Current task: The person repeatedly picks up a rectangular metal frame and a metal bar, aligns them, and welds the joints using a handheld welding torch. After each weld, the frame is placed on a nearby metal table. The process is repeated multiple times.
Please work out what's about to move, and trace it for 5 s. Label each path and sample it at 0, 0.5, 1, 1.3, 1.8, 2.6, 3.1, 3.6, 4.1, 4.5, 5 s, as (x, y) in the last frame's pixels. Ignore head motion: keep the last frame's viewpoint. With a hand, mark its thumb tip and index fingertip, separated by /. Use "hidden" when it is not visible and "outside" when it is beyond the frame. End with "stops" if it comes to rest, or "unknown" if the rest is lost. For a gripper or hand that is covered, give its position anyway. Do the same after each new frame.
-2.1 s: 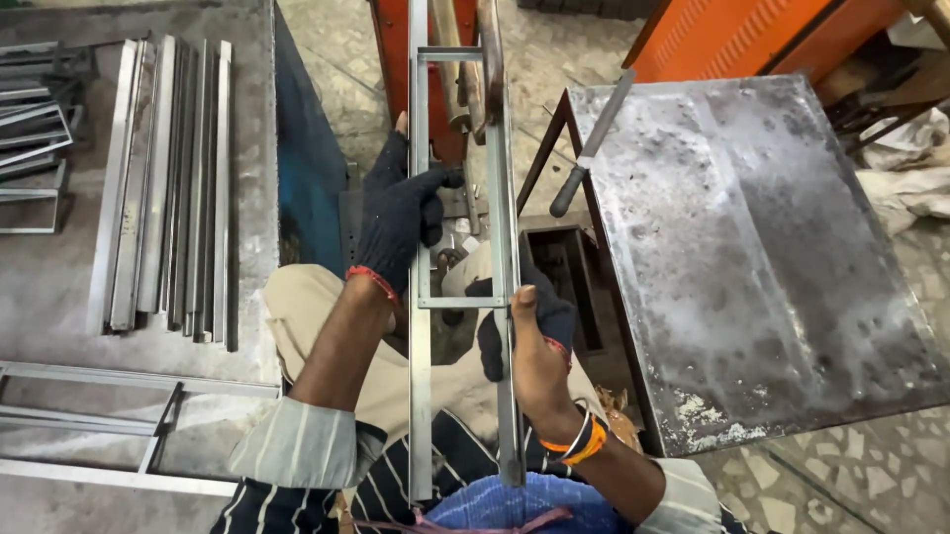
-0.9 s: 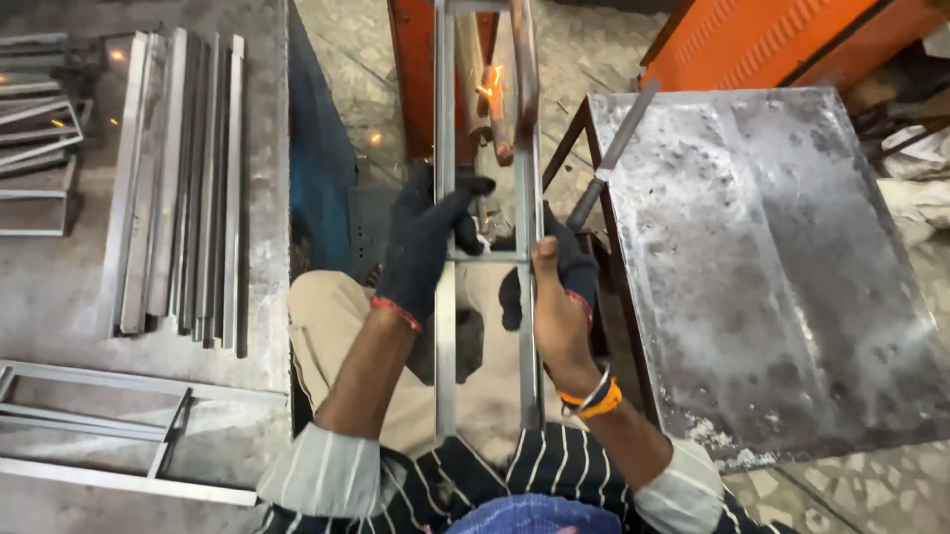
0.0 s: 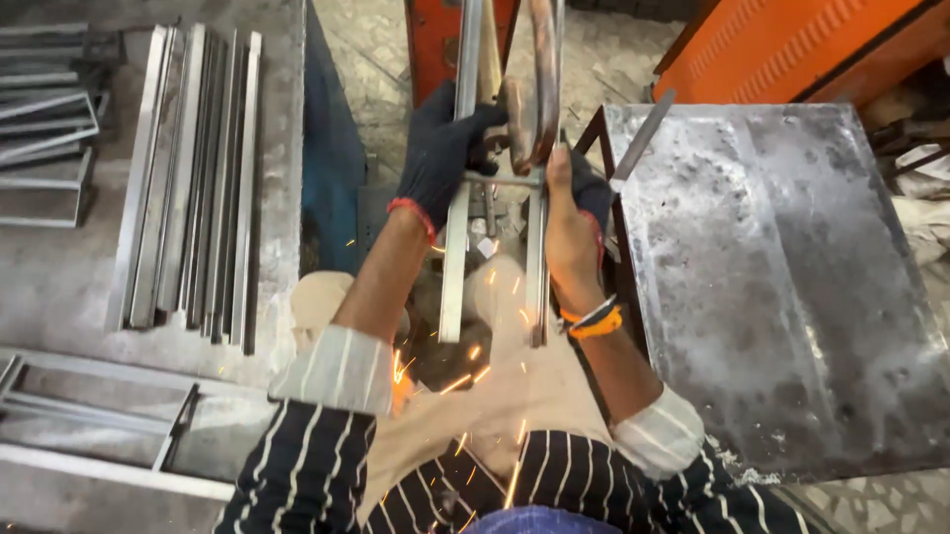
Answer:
ladder-shaped metal frame: (502, 96) (490, 138) (472, 240) (469, 261) (292, 254) outside outside stops
flat metal guide plate with rod: (552, 126) (541, 170) (515, 280) (512, 301) (357, 258) (223, 410) (288, 254) (345, 279) (353, 277) (354, 277) (345, 284)
left hand: (494, 114)/(488, 102) (482, 173)/(477, 159) (440, 293)/(446, 260) (439, 319)/(448, 303) (310, 305)/(296, 280) outside (138, 425)/(123, 421) (253, 315)/(248, 311) (249, 296)/(230, 293) (252, 289)/(232, 275) (277, 336)/(271, 333)
right hand: (556, 161)/(535, 169) (553, 224)/(534, 212) (499, 358)/(481, 345) (496, 391)/(477, 399) (366, 303)/(387, 312) (263, 414)/(285, 412) (310, 315)/(297, 303) (352, 312)/(345, 314) (358, 309)/(351, 311) (359, 309)/(351, 313) (349, 315)/(343, 320)

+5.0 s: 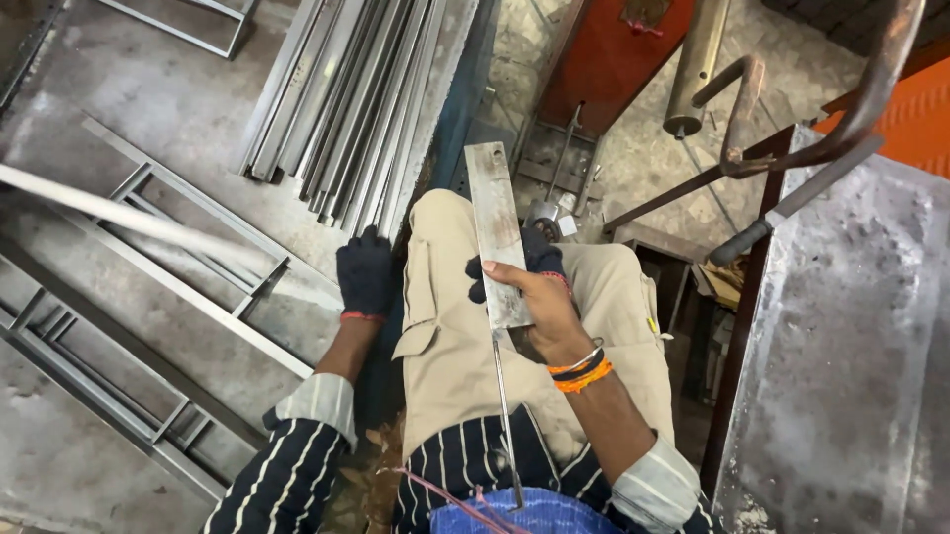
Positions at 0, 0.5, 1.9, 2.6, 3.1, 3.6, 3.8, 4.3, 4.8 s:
flat metal guide plate with rod: (499, 234) (502, 231) (454, 198) (372, 219) (443, 214) (456, 211) (453, 211) (489, 220) (531, 217)
rectangular metal frame with long rail: hidden (176, 248) (176, 248) (176, 248) (189, 237) (164, 150) (210, 153) (418, 164) (490, 203)
long metal angle bar: (404, 126) (428, 128) (446, 196) (353, 224) (416, 223) (438, 229) (442, 236) (493, 256) (551, 254)
left hand: (386, 250)/(381, 244) (435, 196)/(437, 197) (403, 131)/(435, 142) (316, 159)/(359, 178) (241, 232)/(247, 216) (186, 144)/(180, 123) (182, 47)/(145, 9) (363, 73)/(354, 33) (432, 99)/(402, 42)
right hand: (492, 268)/(480, 268) (500, 253)/(487, 253) (467, 240)/(475, 217) (437, 267)/(405, 288) (490, 267)/(455, 287) (499, 266)/(458, 286) (498, 269)/(456, 287) (526, 300)/(471, 304) (559, 294)/(519, 306)

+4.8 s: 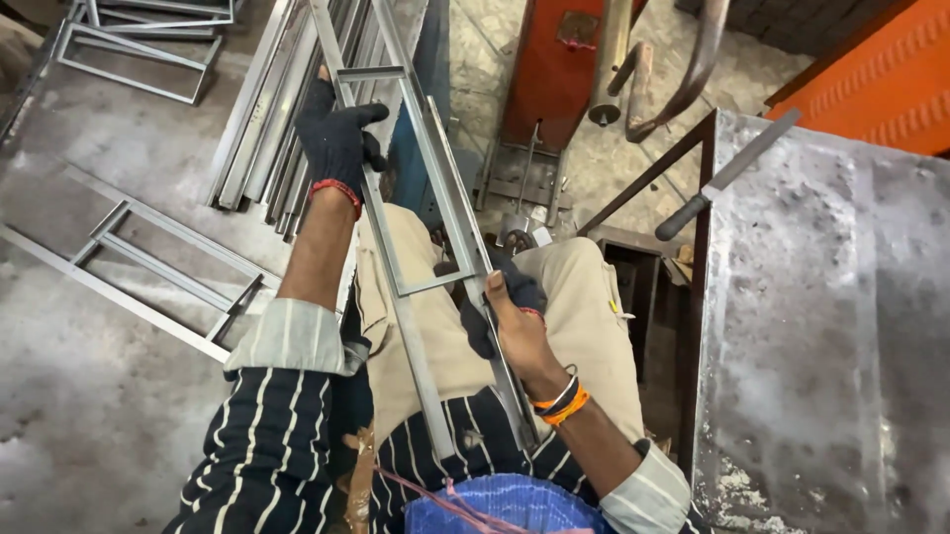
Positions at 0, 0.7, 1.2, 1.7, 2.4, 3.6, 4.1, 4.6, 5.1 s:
flat metal guide plate with rod: (462, 200) (520, 190) (631, 217) (676, 228) (657, 255) (704, 128) (717, 126) (653, 256) (624, 287)
rectangular metal frame with long rail: (401, 181) (477, 177) (607, 188) (677, 193) (661, 192) (712, 74) (725, 68) (671, 176) (645, 228)
long metal angle bar: (453, 215) (515, 208) (638, 230) (698, 237) (684, 238) (728, 125) (742, 113) (694, 224) (667, 280)
left hand: (367, 109)/(334, 62) (450, 155)/(447, 131) (562, 172)/(570, 144) (621, 168)/(615, 96) (611, 175)/(603, 117) (652, 78)/(656, 54) (657, 78)/(664, 50) (591, 219)/(592, 165) (564, 269)/(567, 209)
right hand: (496, 267)/(465, 286) (540, 263)/(509, 263) (635, 312)/(589, 315) (662, 309)/(614, 308) (642, 328)/(610, 308) (696, 162)/(687, 152) (702, 166)/(678, 163) (623, 311)/(611, 286) (588, 363)/(565, 347)

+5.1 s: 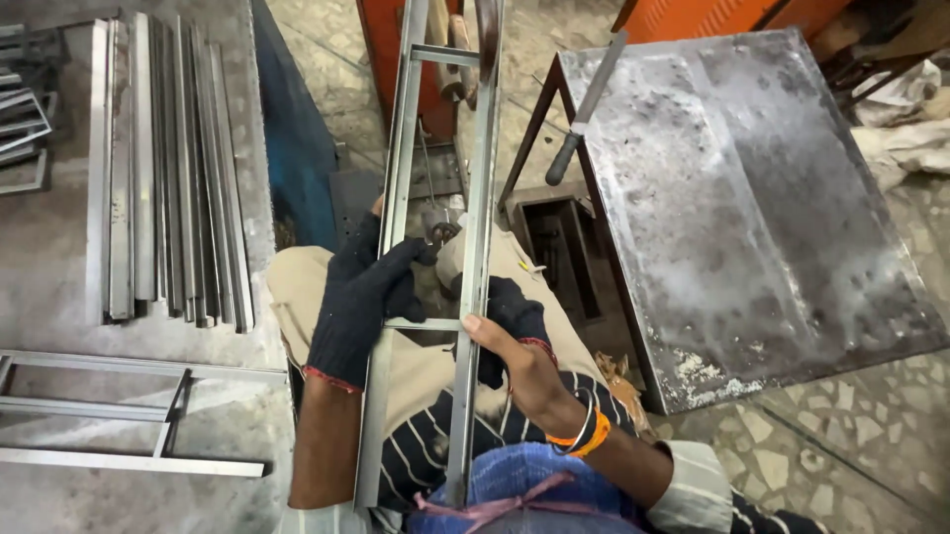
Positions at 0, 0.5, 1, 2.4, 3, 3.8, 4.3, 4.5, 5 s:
flat metal guide plate with rod: (482, 245) (451, 233) (246, 318) (331, 257) (334, 269) (345, 250) (324, 151) (347, 109) (319, 205)
rectangular metal frame with long rail: (438, 185) (393, 205) (174, 344) outside hidden hidden hidden hidden hidden
long metal angle bar: (478, 223) (437, 225) (229, 335) outside hidden hidden hidden hidden hidden
long metal angle bar: hidden hidden hidden hidden hidden (248, 149) (289, 141) (341, 149) (315, 213)
left hand: (410, 249)/(397, 195) (376, 255)/(374, 229) (217, 358)/(195, 347) (273, 327)/(244, 316) (261, 329)/(245, 323) (300, 220)/(317, 224) (359, 253)/(373, 261) (402, 286)/(400, 274) (280, 189)/(293, 173)
right hand: (476, 323)/(457, 318) (442, 290)/(431, 289) (290, 350)/(324, 341) (343, 290)/(331, 281) (347, 303)/(338, 295) (350, 270)/(351, 276) (363, 226)/(352, 198) (360, 166)/(356, 148) (366, 253)/(356, 243)

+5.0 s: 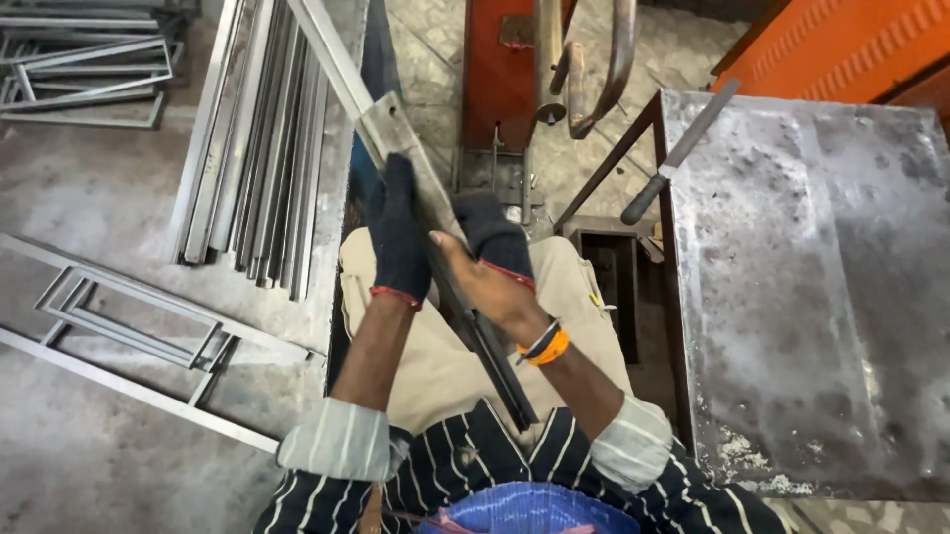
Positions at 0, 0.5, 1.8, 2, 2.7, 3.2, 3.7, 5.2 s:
flat metal guide plate with rod: (420, 193) (362, 231) (387, 240) (386, 242) (395, 217) (434, 200) (484, 192) (623, 208)
rectangular metal frame with long rail: (131, 314) (131, 314) (114, 299) (111, 219) (326, 195) (370, 192) (431, 179) (631, 143)
long metal angle bar: (416, 200) (362, 252) (387, 262) (388, 264) (389, 233) (427, 215) (475, 204) (614, 199)
left hand: (393, 172)/(405, 158) (318, 203)/(360, 216) (151, 278)/(159, 262) (103, 205)/(90, 187) (287, 143)/(231, 92) (341, 131)/(285, 79) (399, 162)/(371, 123) (548, 158)/(532, 74)
right hand: (454, 248)/(443, 236) (424, 283)/(405, 301) (439, 281)/(424, 321) (439, 281)/(420, 319) (443, 276)/(407, 304) (471, 260)/(457, 281) (513, 260)/(492, 266) (623, 278)/(579, 276)

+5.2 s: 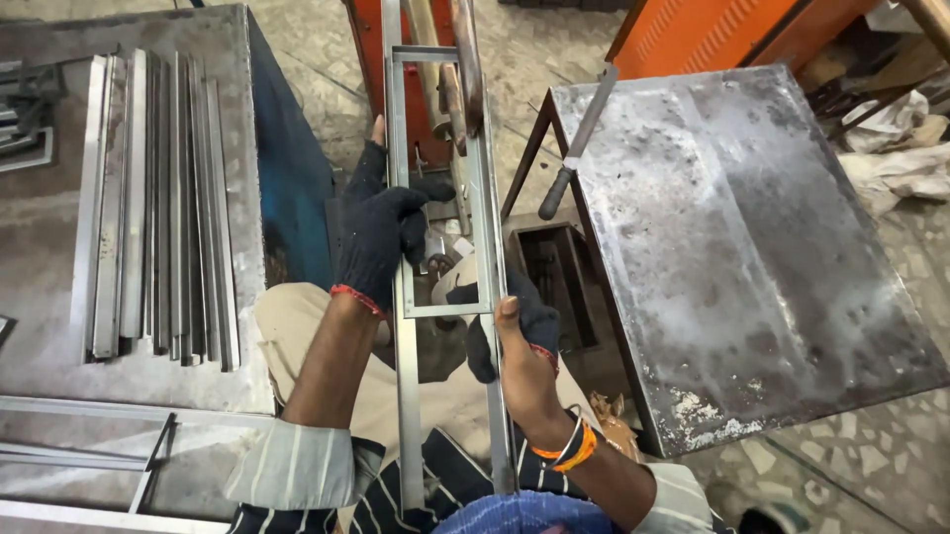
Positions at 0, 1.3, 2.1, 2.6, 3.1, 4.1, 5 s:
flat metal guide plate with rod: (496, 230) (495, 149) (495, 185) (488, 291) (441, 280) (184, 407) (328, 287)
rectangular metal frame with long rail: (442, 185) (438, 119) (439, 151) (435, 244) (381, 251) outside outside
long metal angle bar: (485, 223) (480, 153) (483, 179) (478, 273) (423, 269) outside outside
left hand: (413, 196)/(380, 118) (419, 131)/(415, 108) (426, 176)/(421, 154) (413, 306)/(406, 260) (364, 308)/(354, 269) outside (263, 368)/(246, 363)
right hand: (510, 297)/(471, 304) (500, 187)/(479, 216) (501, 232)/(484, 225) (489, 374)/(463, 376) (434, 340)/(431, 334) (240, 420)/(242, 407) (343, 328)/(333, 313)

